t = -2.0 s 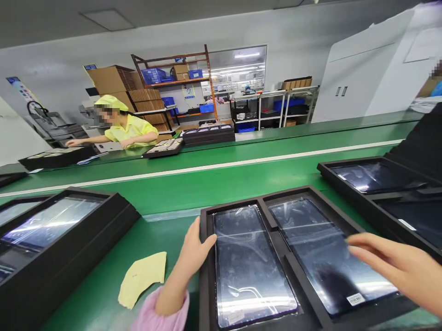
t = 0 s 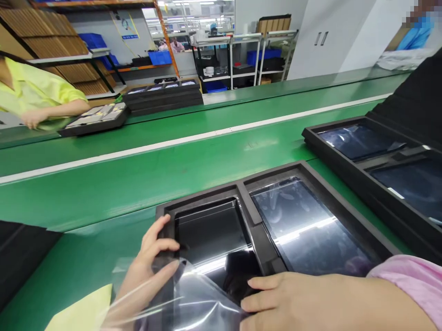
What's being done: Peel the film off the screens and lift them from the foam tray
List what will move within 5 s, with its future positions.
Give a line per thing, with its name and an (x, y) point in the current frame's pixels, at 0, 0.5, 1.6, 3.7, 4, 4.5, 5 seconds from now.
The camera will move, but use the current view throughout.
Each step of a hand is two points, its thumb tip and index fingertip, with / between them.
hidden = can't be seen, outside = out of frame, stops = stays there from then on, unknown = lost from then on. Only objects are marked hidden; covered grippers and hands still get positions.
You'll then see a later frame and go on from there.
clear protective film: (217, 291) (219, 289) (213, 246) (184, 252) stops
clear protective film: (307, 230) (307, 230) (307, 230) (307, 230) (307, 230) (292, 269) (278, 277)
left hand: (171, 258)/(173, 252) (180, 233)/(162, 207) (183, 244)/(173, 211) (184, 258)/(185, 243) (288, 307)/(281, 281) (255, 261)/(257, 236) unknown

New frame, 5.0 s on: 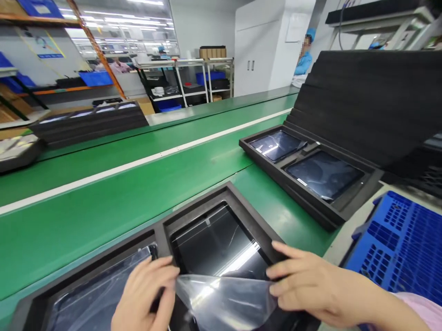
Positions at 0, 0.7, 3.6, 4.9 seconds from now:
dark tablet screen: (97, 303) (97, 303) outside outside
dark tablet screen: (228, 267) (228, 267) outside hidden
clear protective film: (227, 302) (229, 281) outside hidden
right hand: (292, 303)/(275, 310) (255, 260)/(252, 259) outside unknown

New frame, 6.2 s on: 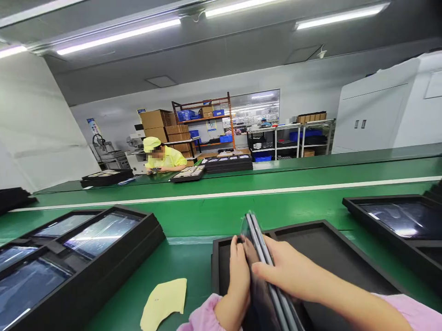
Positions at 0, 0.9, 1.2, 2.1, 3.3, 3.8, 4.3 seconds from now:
dark tablet screen: (266, 271) (251, 259) (250, 258) (247, 262) (267, 297) (260, 302) (268, 290)
dark tablet screen: (273, 268) (257, 257) (256, 258) (253, 261) (276, 295) (269, 300) (275, 289)
left hand: (244, 234)/(242, 233) (241, 225)/(240, 220) (240, 225)/(239, 221) (240, 230)/(239, 222) (248, 236)/(245, 217) (246, 243)/(240, 225) (260, 309)/(248, 257)
right hand: (257, 261)/(251, 253) (243, 224)/(243, 222) (243, 223)/(243, 223) (243, 231)/(239, 224) (252, 235)/(243, 221) (252, 245)/(246, 233) (281, 283)/(267, 252)

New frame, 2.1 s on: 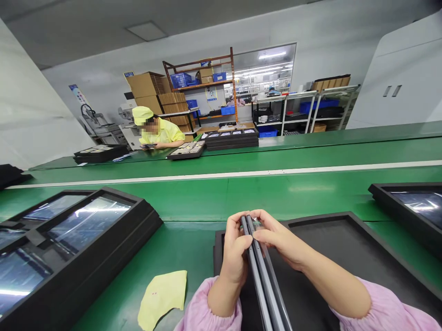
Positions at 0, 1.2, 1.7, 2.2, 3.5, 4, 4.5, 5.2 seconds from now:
dark tablet screen: (259, 276) (287, 327) outside outside (303, 323) outside (316, 315) (293, 289)
dark tablet screen: (268, 276) (300, 326) (290, 330) outside (316, 321) outside (335, 315) (309, 279)
left hand: (250, 233)/(247, 218) (260, 241)/(255, 214) (258, 253)/(248, 223) outside/(269, 295) (283, 316)/(265, 257) (282, 238)/(294, 232) (277, 195)/(286, 213) (270, 274)/(270, 233)
right hand: (254, 236)/(246, 221) (266, 243)/(254, 220) (268, 258)/(256, 234) outside/(301, 292) (314, 294)/(281, 257) (322, 244)/(283, 198) (309, 209)/(279, 189) (326, 293)/(294, 228)

